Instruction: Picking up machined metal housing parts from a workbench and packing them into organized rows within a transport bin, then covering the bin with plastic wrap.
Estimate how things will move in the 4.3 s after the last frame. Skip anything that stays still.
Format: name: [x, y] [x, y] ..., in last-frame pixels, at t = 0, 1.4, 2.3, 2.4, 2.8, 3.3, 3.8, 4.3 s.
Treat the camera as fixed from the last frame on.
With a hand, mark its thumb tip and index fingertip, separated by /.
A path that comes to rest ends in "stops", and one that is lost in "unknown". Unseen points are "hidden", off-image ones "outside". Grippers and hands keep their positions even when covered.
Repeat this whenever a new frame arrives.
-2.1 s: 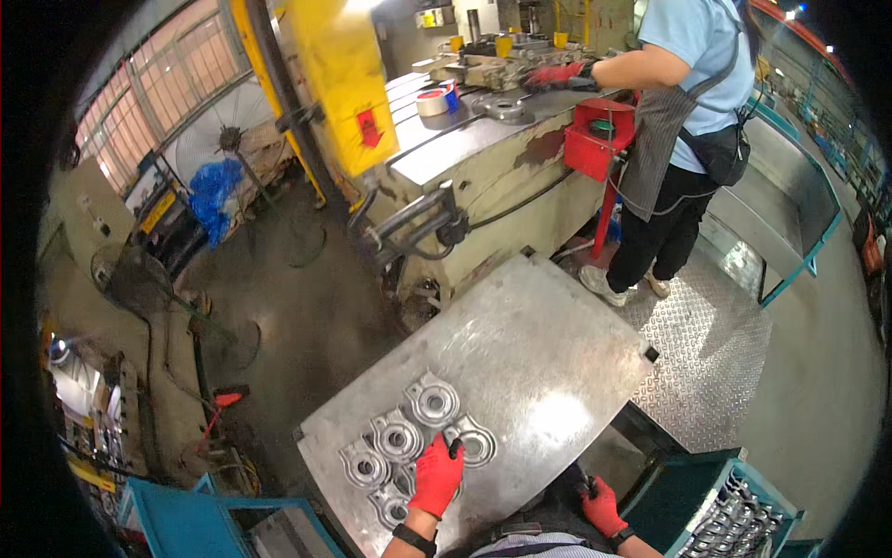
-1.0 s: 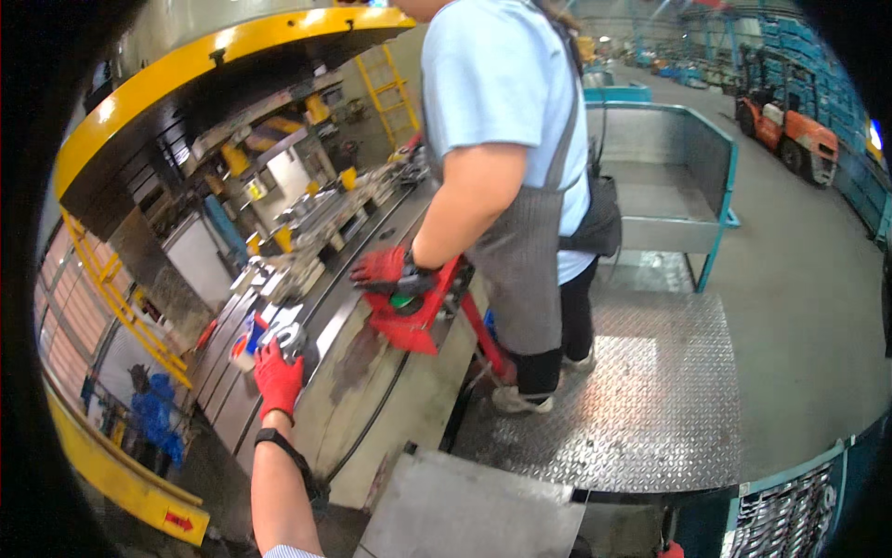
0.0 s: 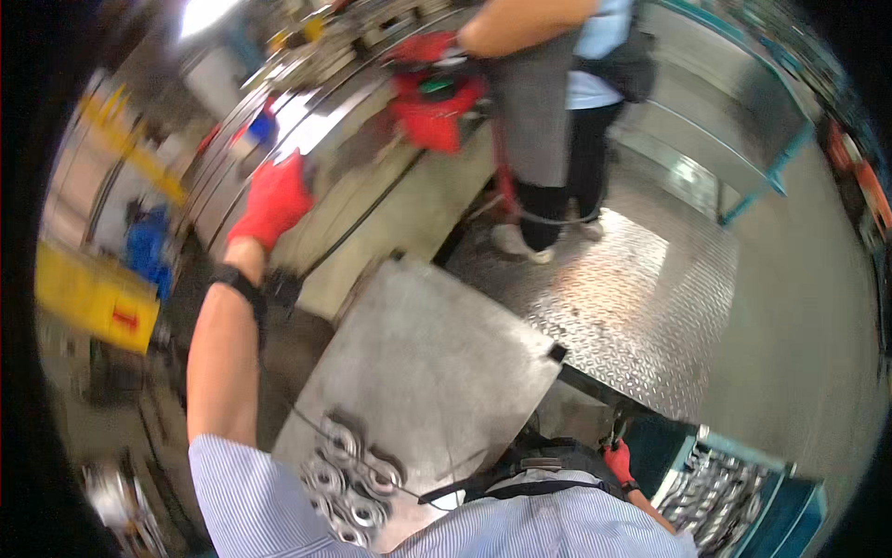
black handheld deburring tool: [616, 430] [598, 440] [530, 496] [519, 508] [495, 515] [493, 509] stops
round silver metal housing: hidden [438, 427] [447, 505] [444, 509] [448, 495] stops
round silver metal housing: hidden [454, 424] [436, 431] stops
left hand: [304, 190]/[298, 153] [439, 426]/[431, 412] [451, 503]/[451, 494] [449, 505]/[452, 496] [448, 495]/[446, 494] stops
right hand: [606, 444]/[611, 439] [590, 453]/[597, 443] [526, 503]/[526, 490] [512, 514]/[512, 498] [495, 524]/[494, 507] [494, 518]/[494, 501] stops

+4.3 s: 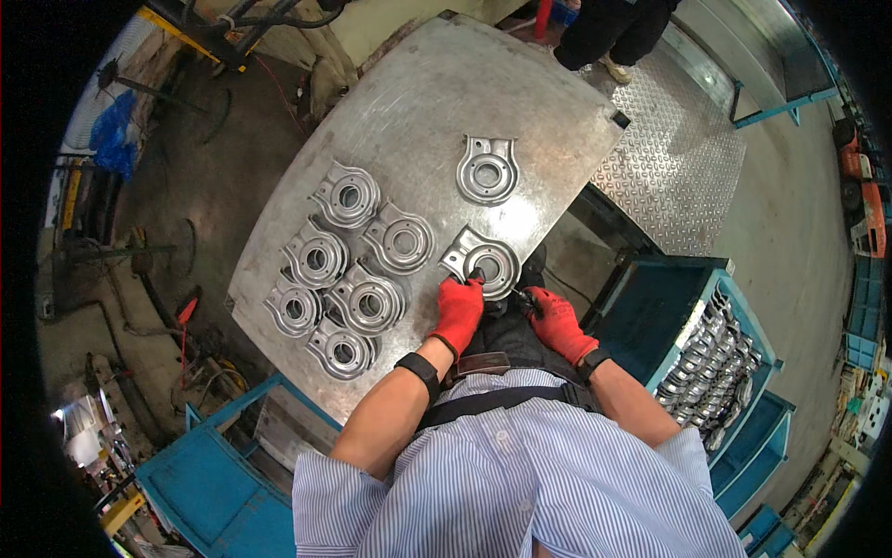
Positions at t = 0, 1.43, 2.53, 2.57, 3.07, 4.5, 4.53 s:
black handheld deburring tool: [527, 299] [557, 296] [534, 281] stops
round silver metal housing: [486, 265] [403, 236] stops
round silver metal housing: [486, 173] [489, 174] [493, 241] stops
left hand: [475, 277]/[470, 281] [483, 175]/[453, 146] [491, 250]/[471, 256] stops
right hand: [529, 312]/[529, 288] [553, 309]/[557, 285] [535, 293]/[536, 271] stops

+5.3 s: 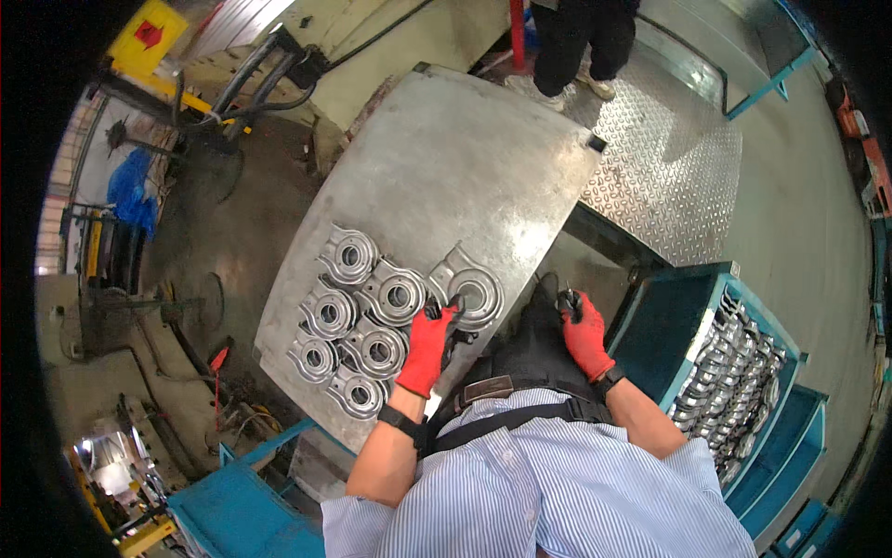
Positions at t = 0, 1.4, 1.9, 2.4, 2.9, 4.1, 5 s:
black handheld deburring tool: [570, 303] [600, 283] [614, 266] [658, 273] [644, 280] [616, 301] [605, 319]
round silver metal housing: [470, 293] [396, 221] stops
round silver metal housing: hidden outside outside outside hidden [504, 223] [501, 228]
round silver metal housing: hidden outside outside outside hidden [504, 227] [508, 226]
left hand: [450, 310]/[453, 308] [390, 226]/[380, 234] [310, 12]/[298, 22] outside outside [490, 240]/[499, 239] [481, 227]/[474, 214]
right hand: [566, 310]/[571, 293] [598, 291]/[600, 279] [608, 271]/[609, 259] [644, 291]/[647, 291] [640, 284]/[642, 286] [614, 305]/[617, 293] [602, 327]/[607, 312]

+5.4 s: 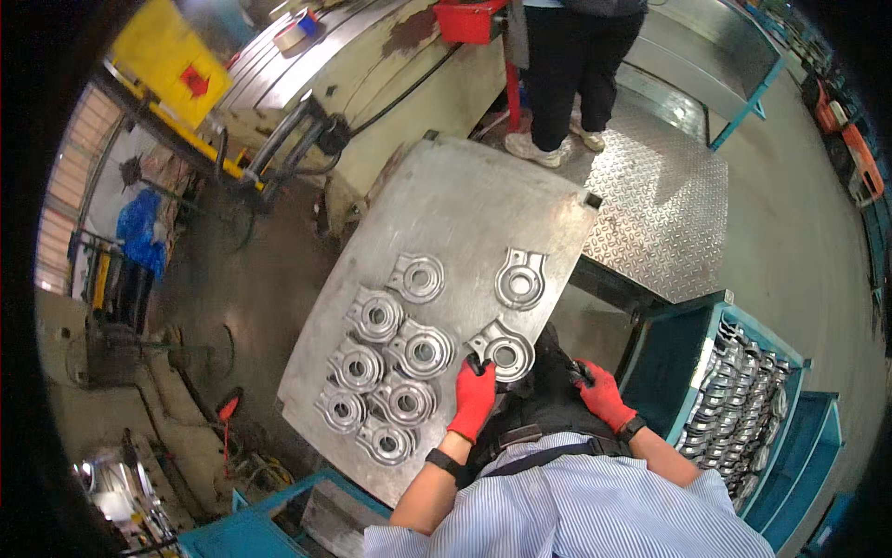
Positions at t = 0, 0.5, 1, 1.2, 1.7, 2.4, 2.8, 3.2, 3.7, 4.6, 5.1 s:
black handheld deburring tool: [580, 372] [551, 374] [548, 376] [547, 375] [546, 375] [586, 363] [603, 362] [600, 356] [575, 356] [555, 352] [555, 355]
round silver metal housing: [503, 354] [508, 349] [505, 351] [505, 349] [505, 351] [450, 299] [417, 271] stops
round silver metal housing: [520, 282] [520, 282] [520, 282] [520, 282] [520, 282] [520, 282] [520, 282] [519, 286] [516, 314] [515, 326] [516, 327]
left hand: [492, 362]/[482, 358] [504, 356]/[497, 352] [498, 359]/[490, 357] [500, 357]/[492, 355] [500, 359]/[491, 360] [442, 317]/[435, 322] [446, 297]/[434, 290] [507, 290]/[485, 267] [513, 322]/[495, 317] [509, 336]/[499, 326] [509, 337]/[499, 330]
right hand: [577, 381]/[578, 362] [550, 386]/[549, 366] [549, 388]/[548, 368] [548, 387]/[548, 366] [546, 387]/[547, 367] [582, 372]/[587, 353] [597, 368]/[602, 355] [596, 367]/[603, 352] [573, 366]/[575, 347] [556, 366]/[557, 348] [555, 367]/[558, 350]

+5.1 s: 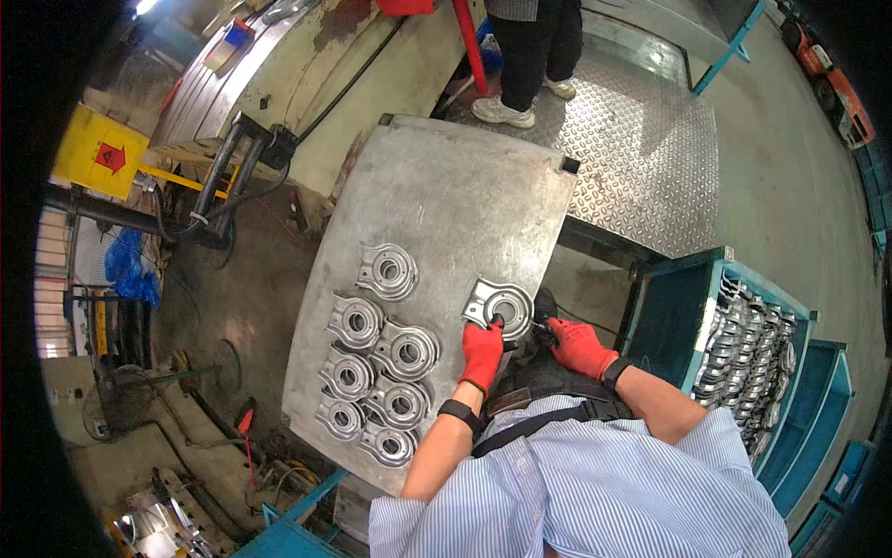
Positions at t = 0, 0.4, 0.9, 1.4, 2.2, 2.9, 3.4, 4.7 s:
black handheld deburring tool: [548, 333] [545, 333] [550, 327] [573, 315] [605, 296] [646, 321] [669, 336] [632, 330]
round silver metal housing: [503, 310] [501, 311] [503, 310] [461, 297] [447, 272] stops
round silver metal housing: hidden hidden hidden [282, 4] [282, 4] [276, 2] outside [494, 340]
round silver metal housing: [286, 10] [286, 10] [286, 10] [286, 10] [286, 10] [281, 6] outside [503, 346]
left hand: [497, 320]/[487, 313] [496, 320]/[487, 313] [498, 321]/[488, 315] [457, 306]/[447, 307] [347, 101]/[317, 104] [316, 11]/[281, 0] [308, 7]/outside [482, 357]/[491, 360]
right hand: [550, 347]/[551, 328] [549, 346]/[549, 326] [554, 343]/[549, 322] [572, 325]/[572, 308] [601, 299]/[606, 295] [645, 309]/[650, 315] [655, 333]/[661, 337] [623, 338]/[623, 325]

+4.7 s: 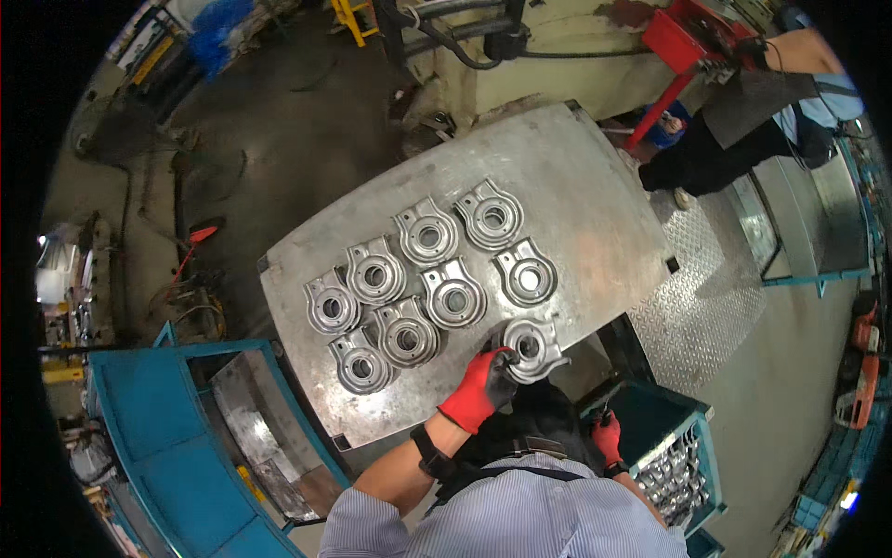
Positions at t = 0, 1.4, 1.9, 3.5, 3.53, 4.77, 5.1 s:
black handheld deburring tool: [605, 416] [575, 399] [544, 404] [525, 393] [525, 393] [570, 401] [602, 400]
round silver metal housing: [531, 346] [550, 321] [510, 349] [502, 351] [503, 351] [500, 347] [546, 250]
round silver metal housing: [532, 356] [551, 329] [564, 328] stops
left hand: [505, 351]/[512, 359] [541, 328]/[520, 308] [503, 355]/[500, 347] [492, 356]/[480, 356] [493, 356]/[480, 356] [478, 345]/[473, 343] [527, 270]/[526, 262]
right hand: [595, 416]/[601, 407] [566, 407]/[580, 392] [538, 415]/[549, 395] [520, 402]/[527, 384] [520, 401]/[527, 383] [561, 404]/[573, 388] [597, 402]/[606, 390]

